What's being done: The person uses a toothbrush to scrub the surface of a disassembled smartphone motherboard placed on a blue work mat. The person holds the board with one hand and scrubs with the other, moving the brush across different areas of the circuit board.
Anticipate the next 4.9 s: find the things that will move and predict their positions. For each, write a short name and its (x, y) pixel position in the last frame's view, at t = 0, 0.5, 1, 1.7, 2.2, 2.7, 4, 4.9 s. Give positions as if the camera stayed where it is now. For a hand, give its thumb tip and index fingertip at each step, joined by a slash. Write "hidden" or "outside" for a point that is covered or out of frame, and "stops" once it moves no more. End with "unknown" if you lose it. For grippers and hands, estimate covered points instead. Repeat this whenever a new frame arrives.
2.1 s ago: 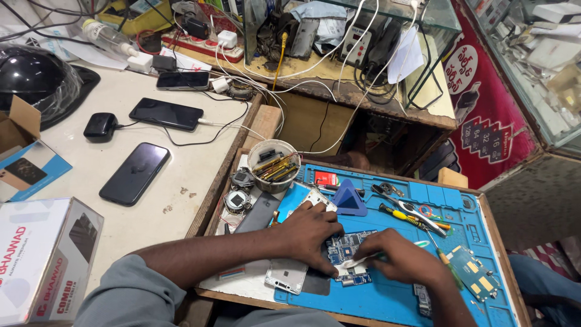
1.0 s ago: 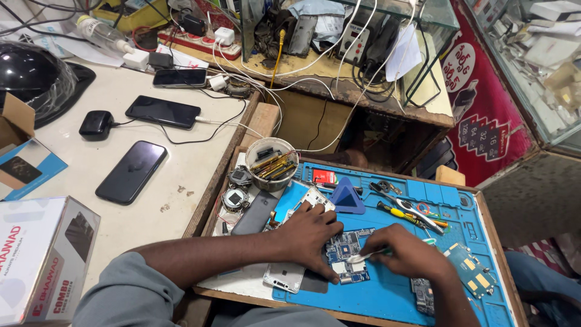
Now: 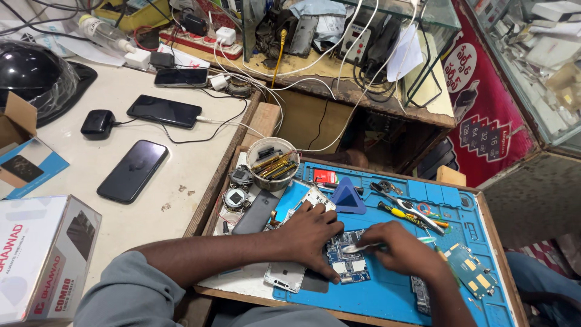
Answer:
white and green toothbrush: (363, 247) (367, 240) (356, 237) (365, 234) (361, 235) (374, 232) stops
right hand: (374, 255)/(358, 244) (374, 248)/(355, 238) (372, 246)/(354, 236) (370, 243)/(355, 234) (377, 244)/(356, 232) (381, 237)/(370, 228) stops

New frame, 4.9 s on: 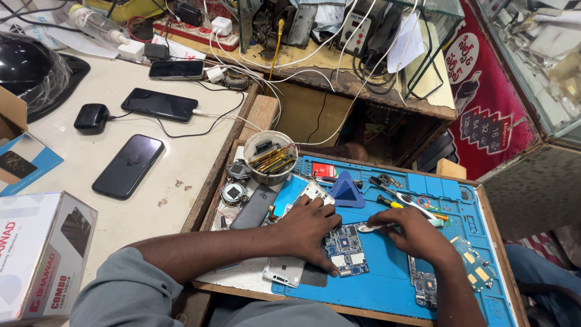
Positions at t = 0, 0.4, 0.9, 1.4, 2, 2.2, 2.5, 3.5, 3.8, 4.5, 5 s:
white and green toothbrush: (377, 227) (378, 238) (374, 227) (372, 222) (376, 232) (374, 223) (374, 236) (372, 221) (366, 224) (353, 233) (358, 229)
right hand: (383, 233)/(368, 223) (380, 242)/(363, 231) (380, 233)/(363, 221) (377, 227)/(363, 213) (384, 238)/(366, 229) (381, 231)/(367, 222) (379, 239)/(362, 229) (379, 228)/(366, 218) (374, 230)/(360, 221) (368, 239)/(351, 229) (363, 238)/(348, 228)

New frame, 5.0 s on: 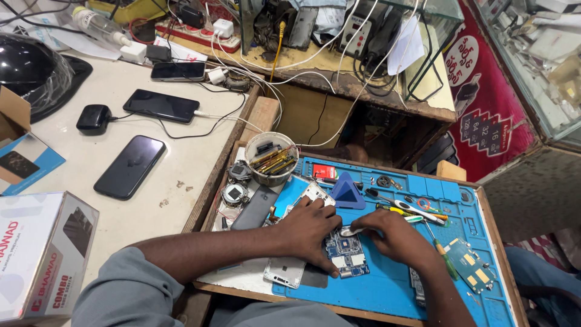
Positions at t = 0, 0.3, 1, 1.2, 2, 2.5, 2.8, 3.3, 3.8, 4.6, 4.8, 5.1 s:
white and green toothbrush: (360, 230) (357, 231) (358, 232) (342, 243) (350, 241) (352, 258) (360, 258) (353, 258) (365, 239) (354, 233) (354, 231) (348, 230)
right hand: (364, 238)/(349, 229) (361, 240)/(348, 230) (361, 242)/(345, 232) (357, 251)/(342, 239) (358, 254)/(339, 246) (361, 263)/(346, 259) (364, 265)/(351, 259) (366, 262)/(350, 258) (368, 249)/(351, 242) (368, 241)/(351, 233) (370, 239)/(350, 230) (365, 238)/(349, 228)

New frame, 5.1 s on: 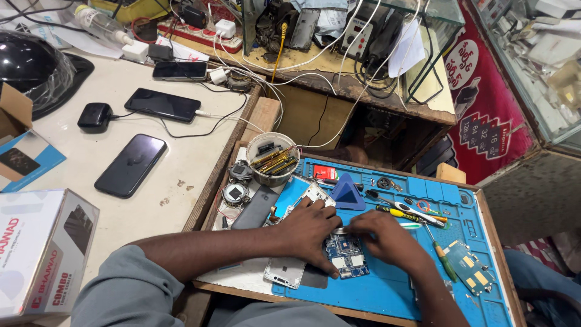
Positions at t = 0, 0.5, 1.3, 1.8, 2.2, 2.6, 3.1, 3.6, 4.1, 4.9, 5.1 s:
white and green toothbrush: (349, 231) (356, 228) (350, 230) (392, 224) (365, 228) (378, 229) (373, 233) (376, 230) (377, 233) (355, 254) (365, 250)
left hand: (332, 281)/(329, 229) (331, 282)/(331, 226) (332, 282)/(331, 227) (331, 282)/(340, 212) (332, 282)/(343, 211) (331, 281)/(333, 226) (331, 281)/(332, 229) (333, 280)/(328, 230) stops
right hand: (365, 239)/(349, 229) (362, 238)/(346, 228) (364, 244)/(344, 230) (359, 246)/(343, 234) (369, 240)/(352, 229) (385, 236)/(371, 227) (384, 238)/(371, 229) (389, 239)/(363, 223) (382, 239)/(358, 229) (364, 260)/(344, 251) (370, 259)/(343, 250)

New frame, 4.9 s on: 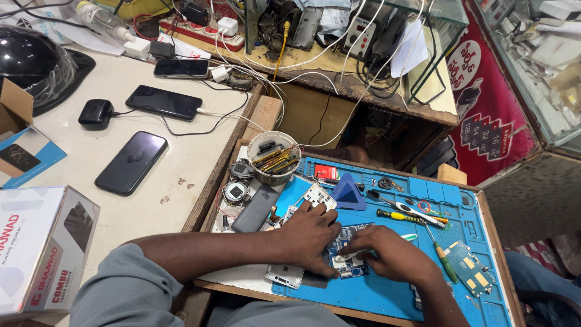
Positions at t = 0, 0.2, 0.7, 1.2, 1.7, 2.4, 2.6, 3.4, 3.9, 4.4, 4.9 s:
white and green toothbrush: (354, 254) (364, 250) (396, 243) (403, 234) (405, 236) (398, 237) (400, 219) (405, 232) (400, 242) (353, 240) (356, 243)
left hand: (331, 279)/(327, 231) (332, 280)/(326, 231) (333, 282)/(326, 234) (331, 281)/(338, 217) (331, 281)/(341, 215) (330, 281)/(342, 213) (330, 282)/(341, 213) (330, 281)/(343, 209) (331, 280)/(352, 204) (334, 279)/(361, 213) (331, 274)/(356, 211)
right hand: (363, 260)/(343, 251) (369, 259)/(342, 250) (353, 264)/(337, 255) (359, 246)/(342, 233) (359, 245)/(342, 234) (356, 257)/(337, 248) (360, 241)/(346, 227) (354, 246)/(340, 234) (350, 250)/(339, 241) (351, 252)/(344, 243) (351, 256)/(350, 235)

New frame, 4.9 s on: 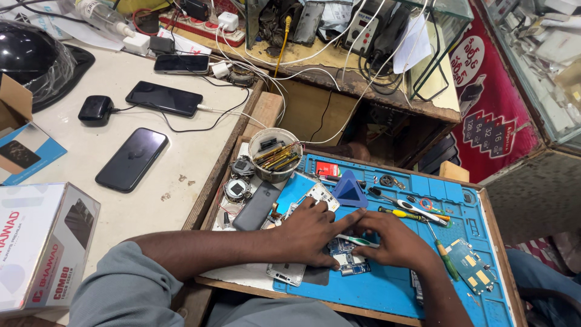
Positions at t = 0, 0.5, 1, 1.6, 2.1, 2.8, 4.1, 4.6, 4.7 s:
white and green toothbrush: (360, 241) (373, 231) (366, 230) (371, 229) (362, 232) (360, 233) (362, 236) (367, 232) (362, 234)
left hand: (334, 272)/(360, 209) (334, 273)/(359, 212) (332, 272)/(358, 214) (333, 273)/(358, 214) (333, 273)/(357, 214) (332, 272)/(358, 214) (334, 282)/(327, 231) stops
right hand: (355, 254)/(353, 233) (372, 239)/(365, 227) (364, 238)/(362, 231) (366, 238)/(362, 229) (360, 240)/(358, 232) (359, 241)/(356, 233) (362, 243)/(356, 233) (368, 241)/(364, 234) (363, 242)/(359, 232)

